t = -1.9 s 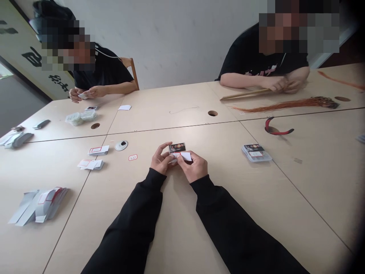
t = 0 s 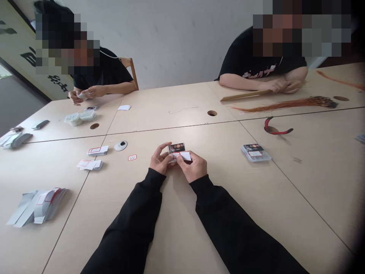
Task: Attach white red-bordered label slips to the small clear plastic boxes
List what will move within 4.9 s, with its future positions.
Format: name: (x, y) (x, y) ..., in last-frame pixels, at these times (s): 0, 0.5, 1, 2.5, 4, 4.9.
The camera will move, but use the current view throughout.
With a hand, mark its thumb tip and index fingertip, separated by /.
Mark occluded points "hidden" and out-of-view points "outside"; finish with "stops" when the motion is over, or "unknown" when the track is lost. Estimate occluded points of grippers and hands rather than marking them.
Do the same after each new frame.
white label backing strip: (185, 156) (181, 155) (175, 158) (200, 154) stops
right hand: (179, 155)/(178, 155) (186, 150)/(179, 154) (177, 154)/(177, 157) (181, 155)/(181, 156) stops

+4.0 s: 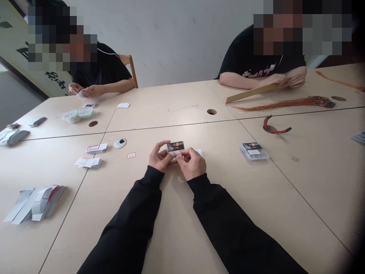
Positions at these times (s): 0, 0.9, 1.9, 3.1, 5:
small clear plastic box with black printed card: (176, 149) (176, 150) (173, 148) (169, 167) hidden
white red-bordered label: (175, 153) (175, 154) (172, 152) (167, 172) hidden
white label backing strip: (199, 152) (199, 152) (199, 152) (194, 159) (40, 206)
left hand: (176, 153)/(169, 142) (177, 152)/(170, 143) (170, 151)/(166, 141) (161, 169)/(160, 158) unknown
right hand: (179, 154)/(181, 156) (179, 154)/(181, 157) (195, 152)/(193, 149) (203, 156)/(203, 156) (39, 201)/(46, 191)

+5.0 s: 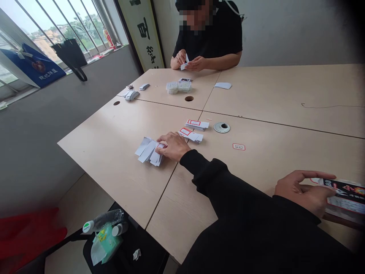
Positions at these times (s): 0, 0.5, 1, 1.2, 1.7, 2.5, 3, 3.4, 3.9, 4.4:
small clear plastic box with black printed card: hidden hidden (351, 189) (352, 190) outside outside outside outside outside outside
white red-bordered label: hidden hidden (344, 192) (345, 192) outside outside outside outside outside outside
right hand: (157, 148)/(158, 142) (183, 129)/(177, 128) unknown

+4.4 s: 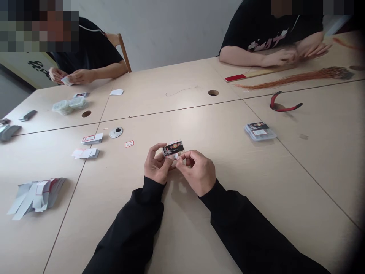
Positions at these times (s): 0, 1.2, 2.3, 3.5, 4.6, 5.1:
small clear plastic box with black printed card: (174, 153) (174, 153) (174, 154) (175, 154) (179, 158) (177, 158)
left hand: (176, 155)/(165, 146) (176, 155)/(165, 146) (169, 160)/(163, 145) (175, 160)/(167, 144) stops
right hand: (179, 160)/(181, 162) (179, 160)/(182, 163) (179, 156)/(186, 164) (190, 152)/(185, 141) (189, 151)/(185, 146) (189, 151)/(187, 146)

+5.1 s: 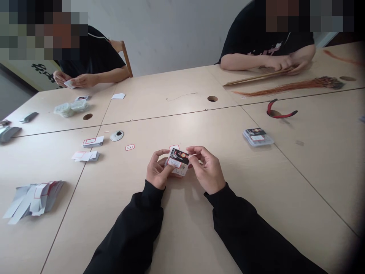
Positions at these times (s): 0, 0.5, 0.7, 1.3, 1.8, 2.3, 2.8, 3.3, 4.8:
left hand: (177, 163)/(168, 152) (176, 164)/(176, 153) (176, 164)/(174, 155) (178, 166)/(178, 156) (178, 166)/(178, 156) (172, 162)/(167, 147) (174, 160)/(170, 149) (173, 158)/(166, 152) (175, 158)/(167, 152)

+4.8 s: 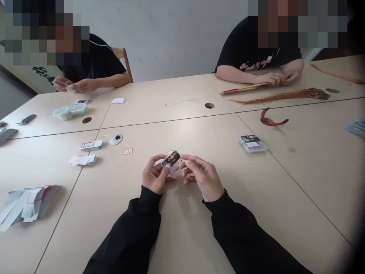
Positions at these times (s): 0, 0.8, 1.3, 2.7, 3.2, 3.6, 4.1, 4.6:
left hand: (173, 164)/(166, 157) (168, 161)/(165, 155) (172, 170)/(167, 154) (174, 167)/(166, 156) (174, 167)/(166, 156) (176, 168)/(168, 157) (176, 168)/(168, 157) (178, 170)/(171, 158)
right hand: (186, 159)/(180, 157) (187, 161)/(183, 157) (186, 163)/(183, 161) (183, 166)/(179, 154) (185, 164)/(180, 158) stops

